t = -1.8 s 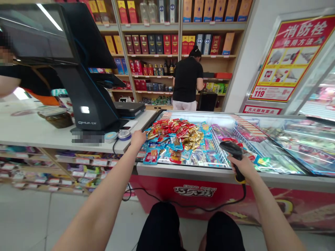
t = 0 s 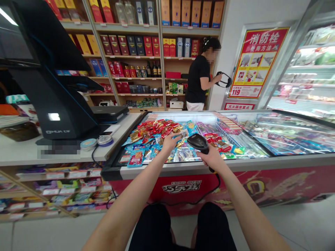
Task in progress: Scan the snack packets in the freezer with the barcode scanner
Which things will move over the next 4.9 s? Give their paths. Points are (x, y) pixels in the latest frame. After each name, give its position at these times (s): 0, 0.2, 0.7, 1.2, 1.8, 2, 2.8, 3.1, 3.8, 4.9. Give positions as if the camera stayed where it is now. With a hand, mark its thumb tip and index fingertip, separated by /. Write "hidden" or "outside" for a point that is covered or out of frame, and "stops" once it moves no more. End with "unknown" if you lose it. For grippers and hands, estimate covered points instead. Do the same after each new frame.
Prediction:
black barcode scanner: (201, 145) (202, 145) (207, 144) (211, 144) (215, 145) (222, 144) (238, 145) (234, 146) (203, 146) (203, 146)
blue snack packet: (178, 133) (184, 135) (187, 135) (190, 134) (192, 136) (196, 139) (211, 146) (211, 146) hidden hidden
blue snack packet: hidden hidden hidden hidden hidden hidden hidden (160, 143) (158, 142) (182, 139)
right hand: (197, 152)/(200, 150) (198, 152)/(200, 150) (202, 152)/(206, 151) (207, 152)/(211, 153) (210, 152)/(214, 154) (215, 149)/(220, 152) (229, 149)/(233, 152) (226, 149)/(229, 152) (197, 152)/(201, 154) (197, 151)/(200, 152)

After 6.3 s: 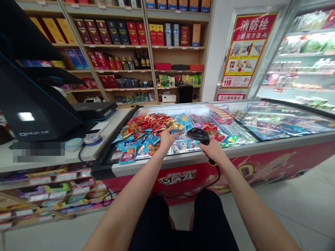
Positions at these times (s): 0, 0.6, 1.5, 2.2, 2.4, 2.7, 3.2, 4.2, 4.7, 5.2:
black barcode scanner: (202, 137) (213, 135) (227, 133) (204, 135) (194, 137) (188, 138) (189, 139) (188, 139) (187, 141) (190, 141)
blue snack packet: (178, 130) (189, 135) (211, 137) hidden hidden hidden hidden hidden hidden hidden
red snack packet: hidden hidden hidden hidden hidden hidden (147, 130) (163, 135) (161, 129) (160, 129)
left hand: (178, 134)/(177, 130) (190, 135)/(186, 133) (214, 138)/(208, 128) (142, 132)/(140, 128) (129, 130)/(127, 128) (139, 133)/(137, 133) (146, 134)/(145, 130) (166, 130)/(163, 130) (170, 130)/(163, 132) (169, 131)/(163, 133)
right hand: (198, 146)/(203, 147) (207, 141)/(211, 143) (220, 137)/(222, 139) (198, 140)/(201, 142) (189, 143)/(193, 144) (183, 145)/(188, 147) (183, 146)/(188, 148) (183, 146)/(187, 146) (185, 147)/(187, 142) unknown

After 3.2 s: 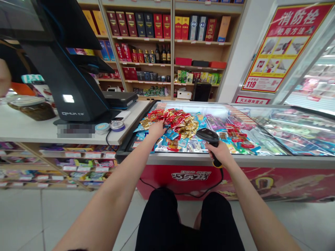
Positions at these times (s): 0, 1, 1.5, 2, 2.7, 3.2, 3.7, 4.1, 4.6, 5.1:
black barcode scanner: (210, 139) (210, 138) (208, 141) (210, 141) (214, 141) (248, 137) (248, 141) (233, 140) (216, 141) (209, 140)
red snack packet: (166, 123) (184, 131) (182, 125) (181, 124) (194, 134) (222, 137) (229, 141) hidden hidden hidden
left hand: (165, 127)/(164, 123) (188, 126)/(184, 126) (191, 127)/(184, 128) (190, 127)/(184, 128) (198, 132)/(194, 132) (226, 141)/(221, 136) (228, 146)/(223, 136) (192, 131)/(192, 123) (174, 126)/(176, 125) (178, 126)/(172, 128)

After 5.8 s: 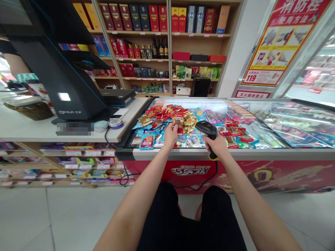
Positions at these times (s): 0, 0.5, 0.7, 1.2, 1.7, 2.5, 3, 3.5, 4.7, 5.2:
black barcode scanner: (209, 132) (205, 130) (205, 130) (207, 131) (231, 130) (243, 132) (211, 134) (208, 134) (208, 133) (205, 136)
small red snack packet: (178, 126) (181, 128) (181, 128) (184, 128) (202, 131) (220, 129) hidden hidden hidden hidden
gold snack packet: (146, 121) (146, 121) (146, 121) (146, 121) (146, 121) (146, 121) (146, 121) (148, 121) (182, 123) (189, 121)
left hand: (176, 125)/(178, 125) (182, 129)/(183, 129) (183, 130)/(183, 129) (185, 130)/(185, 129) (202, 133)/(202, 136) (216, 134)/(216, 127) (162, 119)/(163, 115) (153, 123)/(147, 122) (178, 123)/(176, 120) (183, 122)/(180, 121)
right hand: (201, 137)/(206, 139) (198, 135)/(202, 140) (199, 136)/(203, 141) (200, 136)/(206, 140) (223, 134)/(228, 139) (236, 135)/(239, 140) (204, 138)/(209, 142) (200, 138)/(206, 143) (202, 139)/(206, 141) (202, 143)/(203, 138)

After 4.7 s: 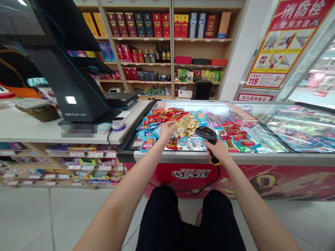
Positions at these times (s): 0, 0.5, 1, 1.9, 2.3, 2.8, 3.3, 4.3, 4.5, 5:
black barcode scanner: (209, 137) (205, 139) (222, 138) (253, 134) (253, 136) (224, 136) (202, 140) stops
gold snack packet: (183, 126) (190, 124) (191, 124) (234, 128) (239, 135) stops
light blue snack packet: hidden (161, 130) (161, 130) (161, 130) (161, 130) (164, 130) (167, 130) (182, 128) stops
left hand: (179, 126)/(177, 123) (184, 125)/(181, 124) (185, 125)/(182, 124) (230, 128)/(228, 125) (220, 132)/(222, 128) (172, 122)/(172, 118) (165, 132)/(161, 130) (186, 131)/(180, 131) stops

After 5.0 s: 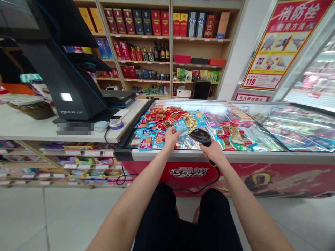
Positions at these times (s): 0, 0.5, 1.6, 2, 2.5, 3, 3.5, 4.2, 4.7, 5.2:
black barcode scanner: (203, 139) (208, 139) (245, 138) (218, 137) (199, 138) (201, 138) (202, 139) (202, 140) (203, 140) (206, 140)
light blue snack packet: (181, 127) (188, 127) (227, 132) stops
blue and red snack packet: (160, 139) (160, 139) (160, 139) (160, 139) (162, 137) (167, 130) (177, 130) (179, 130) (181, 129) hidden
left hand: (185, 130)/(179, 130) (190, 131)/(185, 129) (219, 138)/(217, 128) (180, 132)/(179, 126) (168, 140)/(160, 134) (165, 127)/(165, 126) (179, 133)/(176, 128) (182, 133)/(179, 128) (184, 131)/(180, 126) unknown
right hand: (199, 145)/(201, 145) (205, 144)/(208, 145) (236, 141)/(241, 146) (212, 142)/(216, 144) (195, 145)/(199, 144) (197, 144)/(201, 144) (198, 145)/(202, 145) (198, 147)/(201, 146) (200, 147)/(201, 145) (203, 147)/(205, 146)

